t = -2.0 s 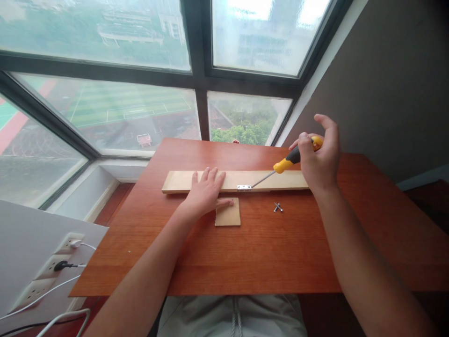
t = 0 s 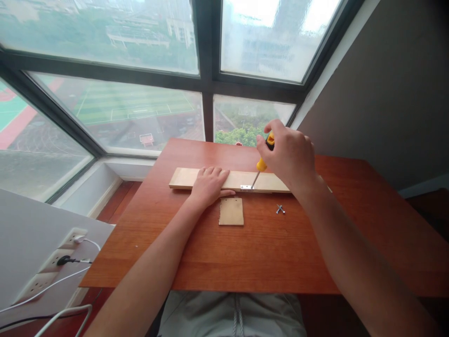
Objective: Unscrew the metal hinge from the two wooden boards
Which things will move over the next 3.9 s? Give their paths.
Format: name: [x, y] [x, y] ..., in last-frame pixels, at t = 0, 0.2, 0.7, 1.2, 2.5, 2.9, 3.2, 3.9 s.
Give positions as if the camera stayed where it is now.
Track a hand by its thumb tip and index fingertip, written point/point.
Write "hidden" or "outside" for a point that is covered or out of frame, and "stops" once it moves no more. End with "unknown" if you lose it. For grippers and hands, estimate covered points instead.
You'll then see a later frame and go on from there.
right hand: [261, 139]/[264, 135] [266, 137]/[265, 131] [271, 133]/[267, 122] [265, 136]/[269, 131] [267, 137]/[267, 134] [269, 137]/[267, 134] [266, 137]/[268, 136] [267, 139]/[267, 138]

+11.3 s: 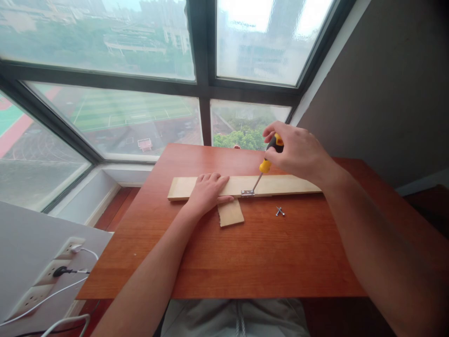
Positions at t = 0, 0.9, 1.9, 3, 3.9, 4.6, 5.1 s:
right hand: [270, 148]/[264, 140] [267, 147]/[267, 138] [264, 150]/[266, 139] [270, 144]/[273, 139] [268, 144]/[269, 143] stops

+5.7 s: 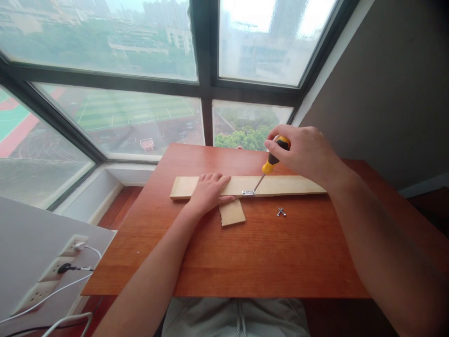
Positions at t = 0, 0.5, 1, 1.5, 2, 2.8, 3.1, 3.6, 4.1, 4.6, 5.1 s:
yellow and black screwdriver: [269, 166] [271, 164] [270, 163] [270, 165] [269, 164] [281, 145] [294, 186] [293, 192] [262, 185] [286, 201] [289, 211]
small silver screw: hidden hidden hidden hidden [254, 192] [254, 192] [254, 192] [253, 190] [255, 183] [277, 199] [280, 206]
right hand: [269, 144]/[271, 145] [273, 148]/[271, 141] [275, 150]/[269, 139] [276, 151]/[267, 142] [274, 151]/[266, 140] [300, 130]/[299, 117] [269, 164]/[268, 164] [254, 189]/[258, 192] [262, 188]/[258, 189] [282, 205]/[279, 207] [283, 211]/[283, 213]

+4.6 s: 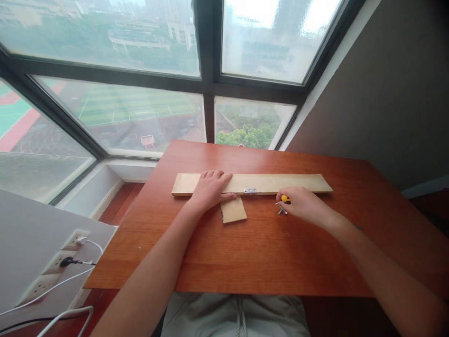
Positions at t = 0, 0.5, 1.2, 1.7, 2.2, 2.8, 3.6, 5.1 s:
yellow and black screwdriver: [287, 199] [290, 209] [291, 211] [291, 211] [328, 182] [264, 164] [263, 164] [256, 164]
small silver screw: [278, 198] [281, 205] [279, 206] [277, 208] stops
right hand: [283, 203]/[280, 205] [284, 209]/[284, 211] [287, 212]/[286, 212] [288, 212]/[286, 212] [302, 163]/[300, 152] [264, 131]/[266, 129] [262, 135]/[264, 131] [258, 148]/[254, 138]

